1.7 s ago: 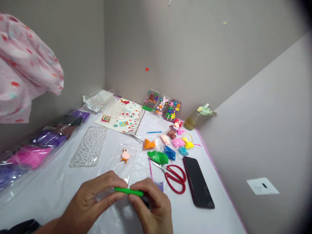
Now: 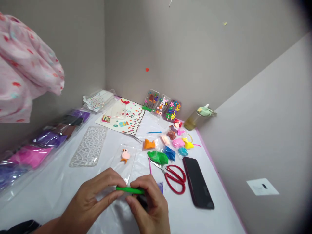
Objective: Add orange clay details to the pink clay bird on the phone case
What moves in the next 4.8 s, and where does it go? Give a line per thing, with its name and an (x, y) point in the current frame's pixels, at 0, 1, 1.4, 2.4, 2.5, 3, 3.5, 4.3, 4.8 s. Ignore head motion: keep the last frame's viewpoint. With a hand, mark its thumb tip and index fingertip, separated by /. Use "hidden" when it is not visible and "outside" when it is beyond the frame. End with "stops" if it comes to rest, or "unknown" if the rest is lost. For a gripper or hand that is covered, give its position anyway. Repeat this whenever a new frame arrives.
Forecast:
green clay strip: (130, 190) (131, 190) (130, 187) (124, 187) (124, 188) (123, 187) (122, 189) (126, 190) (125, 191)
left hand: (122, 191)/(127, 193) (122, 190)/(121, 191) (122, 188)/(122, 189) (123, 189)/(126, 191) (124, 190)/(126, 189) (122, 189)/(126, 189) (122, 190)/(127, 190) (122, 190)/(128, 192) (123, 192)/(128, 188)

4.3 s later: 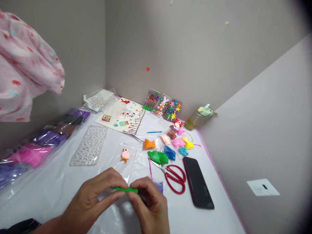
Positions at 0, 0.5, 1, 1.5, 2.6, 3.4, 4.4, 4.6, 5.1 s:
green clay strip: (126, 190) (125, 190) (121, 188) (122, 191) (128, 189) (121, 195) (125, 192) (130, 190) (127, 190)
left hand: (123, 189)/(128, 192) (123, 191)/(128, 188) (122, 190)/(125, 188) (124, 191)/(127, 189) (122, 189)/(129, 190) (118, 190)/(124, 198) (125, 191)/(127, 193) (124, 189)/(125, 195) (125, 190)/(127, 191)
right hand: (127, 194)/(128, 189) (128, 193)/(128, 190) (128, 193)/(127, 193) (126, 196)/(127, 191) (130, 193)/(127, 194) (125, 197)/(122, 206) (130, 193)/(128, 194) (126, 196)/(127, 188) (130, 192)/(131, 190)

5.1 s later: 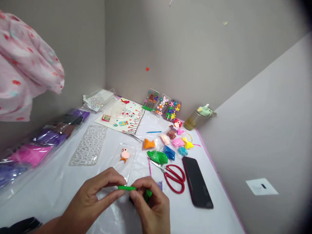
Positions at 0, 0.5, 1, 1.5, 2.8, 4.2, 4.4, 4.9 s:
green clay strip: (127, 189) (126, 191) (113, 180) (75, 216) (85, 216) (70, 227) (70, 229) outside
short curved green clay piece: (149, 193) (147, 196) (144, 196) (156, 217) (164, 204) (151, 192) stops
bag of black clay: (141, 202) (141, 202) (141, 202) (141, 202) (139, 201) (148, 170) stops
small bag of purple clay: (159, 186) (159, 186) (159, 186) (159, 186) (152, 189) (159, 169) stops
left hand: (125, 189)/(127, 190) (124, 190)/(125, 186) (108, 180)/(105, 184) (60, 228)/(81, 211) outside/(87, 213) (37, 205)/(50, 192) (38, 204)/(50, 192) (40, 203)/(51, 190)
right hand: (129, 191)/(131, 189) (129, 190)/(127, 191) (135, 187)/(129, 186) (145, 208)/(139, 210) (156, 195)/(151, 194) outside outside/(63, 231) outside/(70, 225)

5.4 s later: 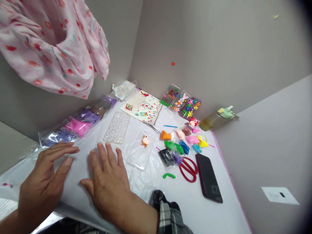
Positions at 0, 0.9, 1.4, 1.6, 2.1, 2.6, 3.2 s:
right hand: (82, 178)/(93, 150) (88, 169)/(100, 143) (79, 179)/(90, 149) (90, 168)/(101, 142) (97, 158)/(106, 136) (84, 166)/(96, 140) (83, 167)/(94, 140)

